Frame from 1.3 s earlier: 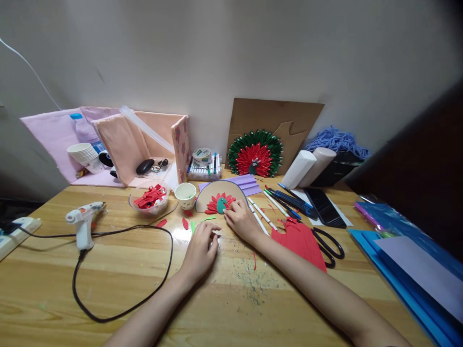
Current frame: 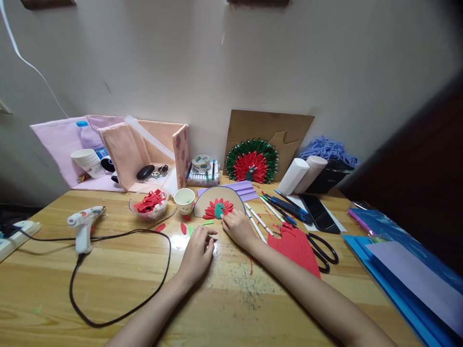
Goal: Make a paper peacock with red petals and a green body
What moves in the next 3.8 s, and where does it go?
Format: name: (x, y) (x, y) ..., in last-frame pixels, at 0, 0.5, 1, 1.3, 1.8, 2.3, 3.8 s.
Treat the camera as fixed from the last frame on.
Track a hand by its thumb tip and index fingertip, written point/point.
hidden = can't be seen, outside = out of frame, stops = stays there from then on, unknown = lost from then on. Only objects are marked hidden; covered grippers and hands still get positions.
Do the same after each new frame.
green paper peacock body: (219, 210) (219, 210) (219, 210) (220, 211) (220, 211) (220, 211) (230, 243)
left hand: (210, 240)/(218, 236) (211, 239)/(218, 235) (212, 239)/(218, 236) (211, 239)/(218, 235) (211, 239)/(217, 236) (211, 240)/(218, 237) (192, 219)/(181, 211)
right hand: (223, 219)/(224, 223) (222, 219)/(224, 223) (236, 205)/(236, 206) (228, 214)/(228, 215) (227, 209)/(227, 208) (224, 207)/(225, 208) (240, 225)/(241, 231)

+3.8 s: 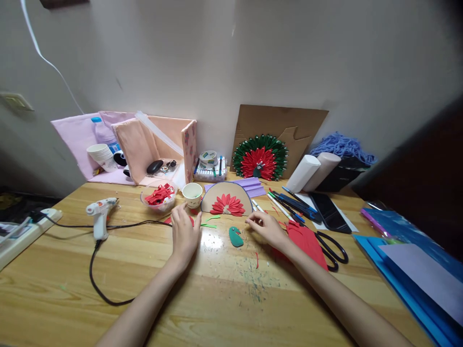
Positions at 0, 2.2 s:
left hand: (199, 212)/(189, 204) (198, 203)/(183, 193)
right hand: (247, 219)/(247, 225) (269, 243)/(270, 251)

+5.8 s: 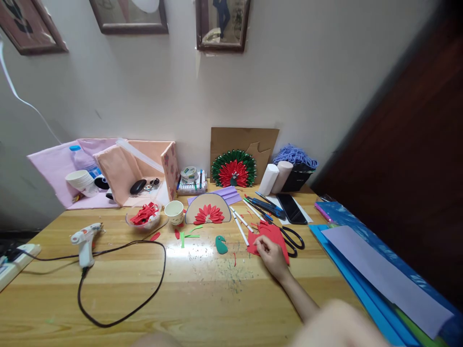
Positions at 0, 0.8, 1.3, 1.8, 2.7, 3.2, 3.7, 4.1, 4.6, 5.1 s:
green paper peacock body: (221, 245) (221, 245) (221, 245) (221, 245) (219, 240) (218, 237) (208, 216) stops
red paper sheet: (271, 239) (271, 239) (271, 239) (272, 242) (259, 240) (259, 243) (267, 239) stops
right hand: (256, 242)/(256, 248) (195, 271)/(185, 254) (222, 229)/(224, 238) (244, 232)/(246, 234) (255, 248)/(254, 234) (260, 231)/(258, 228) (240, 241)/(236, 241) (242, 239)/(237, 239) stops

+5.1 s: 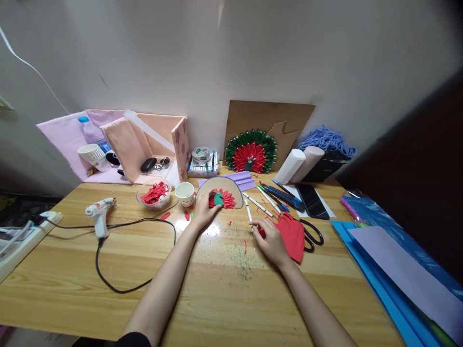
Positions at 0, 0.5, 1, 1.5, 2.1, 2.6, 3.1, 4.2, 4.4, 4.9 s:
green paper peacock body: (218, 199) (234, 227) stops
black-handled scissors: (310, 233) (310, 233) (310, 233) (310, 233) (310, 233) (310, 233) (305, 227) (259, 232) stops
thin wooden stick: hidden hidden hidden hidden (237, 224) (233, 225) (241, 230) (246, 198) stops
left hand: (220, 205)/(215, 189) (236, 234)/(238, 216) (231, 226)/(234, 215) (227, 223)/(231, 215) (231, 223)/(231, 214) (234, 223)/(227, 229) (242, 229)/(238, 228) (248, 197)/(245, 198) stops
right hand: (254, 227)/(250, 226) (252, 230)/(249, 225) (263, 192)/(259, 193) (256, 171)/(257, 168) (243, 225)/(241, 226) (263, 217)/(259, 219) (301, 232)/(304, 229) (266, 234)/(249, 239) (262, 235)/(249, 241) (261, 235)/(250, 243)

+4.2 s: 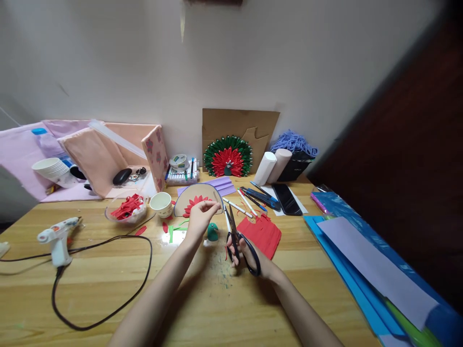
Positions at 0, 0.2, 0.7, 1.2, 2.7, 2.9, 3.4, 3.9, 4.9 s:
right hand: (240, 240)/(227, 247) (237, 242)/(227, 248) (236, 242)/(228, 251) (233, 242)/(228, 251) (224, 246)/(227, 252) (231, 244)/(227, 253) (229, 247)/(227, 255) (224, 245)/(226, 252) (230, 246)/(227, 254)

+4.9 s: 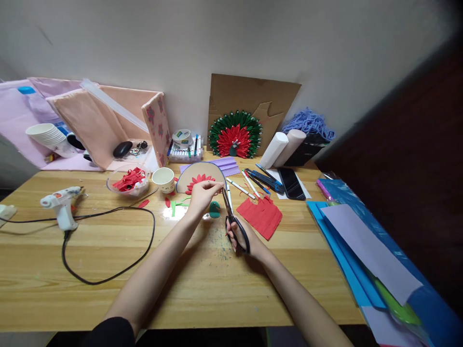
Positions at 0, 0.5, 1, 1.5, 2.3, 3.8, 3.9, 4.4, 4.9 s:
thin wooden stick: (223, 186) (222, 186) (224, 187) (223, 186) (224, 188) (222, 190) (222, 190) (225, 191) (234, 199)
left hand: (227, 184)/(224, 186) (226, 184)/(224, 187) (229, 185)/(225, 189) (227, 184)/(224, 187) (227, 185)/(224, 189) (226, 190)/(223, 193) (226, 189)/(223, 193) (231, 189)/(227, 197) (238, 197)/(232, 204)

